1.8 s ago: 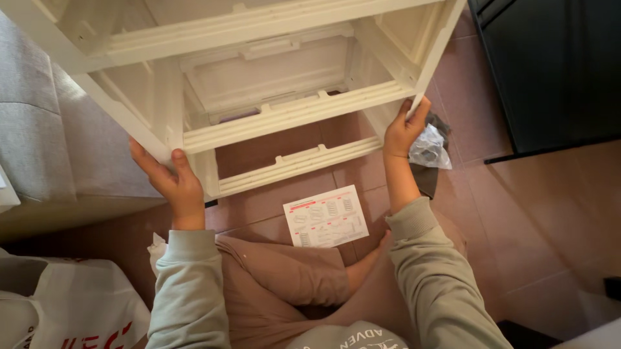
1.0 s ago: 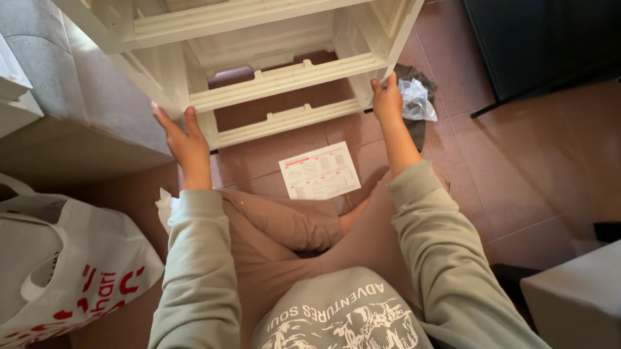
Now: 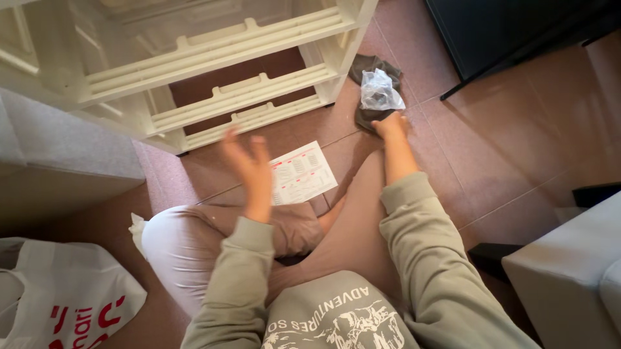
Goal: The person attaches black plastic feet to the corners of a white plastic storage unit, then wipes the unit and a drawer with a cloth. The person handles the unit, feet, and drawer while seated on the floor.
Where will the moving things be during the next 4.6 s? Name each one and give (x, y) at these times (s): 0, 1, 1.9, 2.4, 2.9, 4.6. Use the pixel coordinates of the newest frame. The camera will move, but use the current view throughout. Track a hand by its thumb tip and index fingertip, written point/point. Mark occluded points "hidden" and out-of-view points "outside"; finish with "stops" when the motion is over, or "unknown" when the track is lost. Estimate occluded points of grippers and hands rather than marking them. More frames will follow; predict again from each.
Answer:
white plastic storage unit: (194, 63) (228, 13) (250, 8) outside outside outside
dark gray cloth: (374, 102) outside (364, 99) (446, 61) outside outside
left hand: (258, 137)/(234, 128) (390, 8)/outside (305, 114)/(304, 104) (307, 120)/(297, 93) (294, 129)/(296, 104) (179, 127)/(154, 77)
right hand: (375, 125)/(396, 116) (417, 7)/outside (335, 102)/(343, 71) (337, 107)/(379, 36) outside outside

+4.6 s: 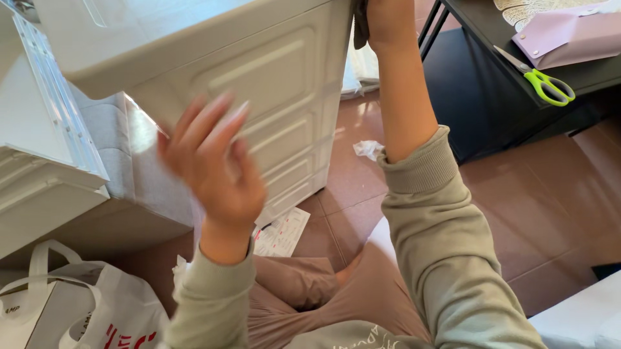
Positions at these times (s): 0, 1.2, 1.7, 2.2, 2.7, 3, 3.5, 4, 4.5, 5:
white plastic storage unit: (243, 87) (225, 51) (196, 83) (236, 113) (238, 125) (256, 110) (234, 103) (229, 112) (242, 114) (238, 113)
dark gray cloth: (360, 24) (391, 15) (341, 17) (295, 23) (295, 80) (324, 126) (255, 167) (317, 137) (278, 205) (339, 94)
left hand: (233, 145)/(228, 117) (309, 36)/outside (310, 53)/outside (153, 82)/(132, 13) (165, 79)/(148, 50) (150, 94)/(95, 61) (186, 174)/(169, 143) (214, 171)/(190, 160) (217, 164)/(201, 151) (212, 168)/(189, 153)
right hand: outside outside (355, 9)/outside (309, 11)/(315, 8) (246, 114)/(256, 74) (300, 126)/(340, 102) (241, 182)/(239, 171) (299, 143)/(312, 131) (273, 198)/(277, 202) (328, 108)/(319, 104)

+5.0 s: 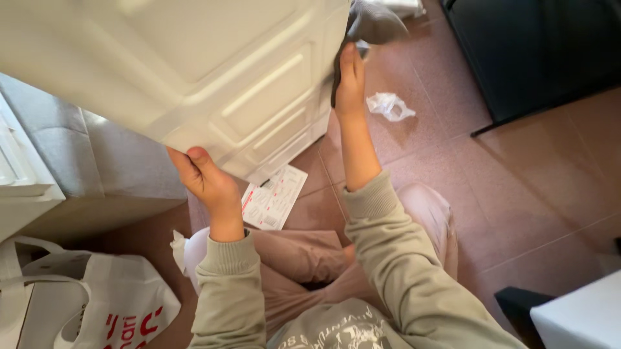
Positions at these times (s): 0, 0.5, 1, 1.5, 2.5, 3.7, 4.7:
white plastic storage unit: (223, 68) (218, 55) (311, 29) (474, 9) outside (291, 54) (267, 44)
dark gray cloth: (361, 34) (363, 123) (323, 162) outside outside hidden (295, 142)
left hand: (193, 152)/(164, 128) (132, 130)/(108, 105) (196, 122)/(73, 57) unknown
right hand: (346, 55)/(333, 47) (334, 132)/(337, 119) (308, 137)/(324, 116) outside outside unknown

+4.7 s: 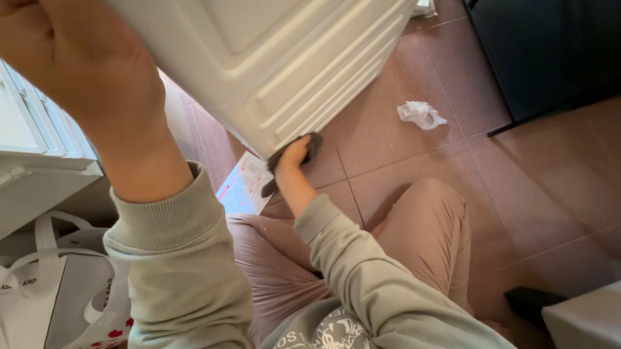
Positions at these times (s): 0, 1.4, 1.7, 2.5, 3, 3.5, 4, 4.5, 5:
white plastic storage unit: (272, 58) (266, 65) (279, 51) (267, 43) (264, 78) (290, 35) (260, 30) (297, 25) (276, 68)
dark gray cloth: (296, 155) (360, 109) (329, 154) (383, 145) (346, 196) (338, 112) outside (360, 109) (392, 50)
left hand: (45, 9)/(33, 3) (121, 90)/(75, 90) (115, 100)/(97, 87) (203, 75)/(159, 54) (305, 201)/(212, 165) (271, 138)/(200, 48) (243, 126)/(203, 97) (246, 117)/(216, 88) (203, 129)/(174, 102)
right hand: (311, 132)/(297, 129) (340, 90)/(355, 84) (353, 136)/(336, 140) (395, 128)/(386, 125) (310, 207)/(327, 170) (292, 126)/(329, 58) (327, 16)/outside (321, 111)/(349, 80) (404, 28)/(397, 14)

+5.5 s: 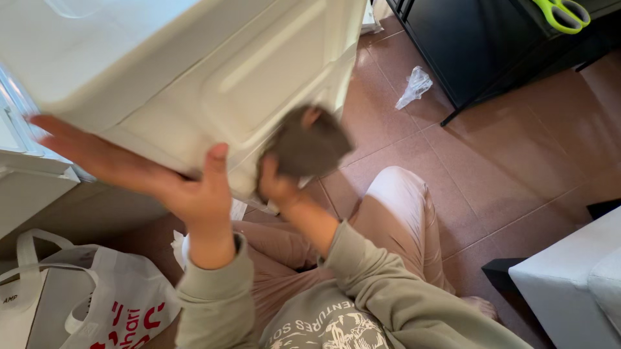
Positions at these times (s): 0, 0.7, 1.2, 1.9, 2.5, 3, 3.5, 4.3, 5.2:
white plastic storage unit: (213, 87) (229, 103) (215, 110) (219, 111) (223, 110) (216, 106) (216, 107) (201, 98) (217, 111)
dark gray cloth: (306, 145) (290, 171) (326, 129) (281, 175) (305, 144) (253, 178) (334, 106) (323, 130) (287, 93)
paper instruction sheet: (238, 209) (238, 209) (238, 209) (238, 209) (238, 209) (238, 209) (238, 209) (238, 209) (235, 195)
left hand: (215, 141)/(115, 142) (218, 152)/(154, 143) (213, 140)/(157, 133) (199, 142)/(142, 136) (192, 146)/(136, 135) (192, 151)/(138, 141) (195, 166)/(137, 164) (156, 146)/(116, 147) (251, 215)/(230, 201)
right hand: (278, 135)/(289, 120) (281, 161)/(289, 144) (313, 121)/(301, 118) (290, 156)/(274, 153) (295, 144)/(291, 139) (247, 185)/(242, 172) (322, 108)/(313, 108) (293, 135)/(299, 123) (254, 90)/(266, 82)

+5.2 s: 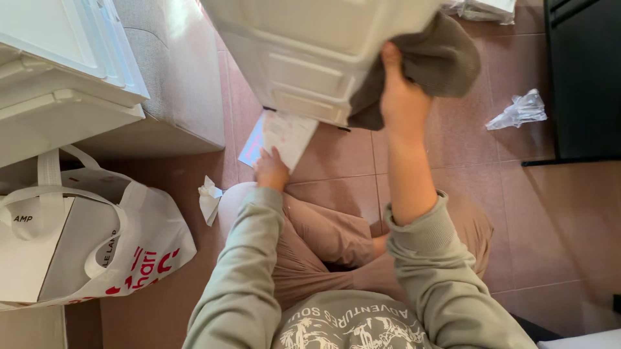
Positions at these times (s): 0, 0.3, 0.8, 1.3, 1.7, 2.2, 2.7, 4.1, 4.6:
white plastic storage unit: (310, 48) (256, 54) (281, 30) outside outside outside outside outside outside
dark gray cloth: (422, 68) (345, 49) (381, 163) (424, 149) (396, 83) (413, 72) (402, 37) (424, 57) (424, 57)
paper instruction sheet: (279, 142) (325, 163) (375, 166) (416, 160) (408, 149) stops
left hand: (286, 167)/(270, 145) (322, 186)/(318, 168) (328, 131)/(294, 112) (327, 101)/(300, 95) (330, 103)/(306, 89) (268, 6)/outside outside (380, 67)/(380, 47) outside
right hand: (390, 47)/(400, 41) (314, 40)/(325, 32) (372, 168)/(375, 152) (411, 146)/(416, 143) (367, 79)/(377, 70) (388, 56)/(400, 33) (380, 23)/outside (415, 15)/outside (426, 11)/outside

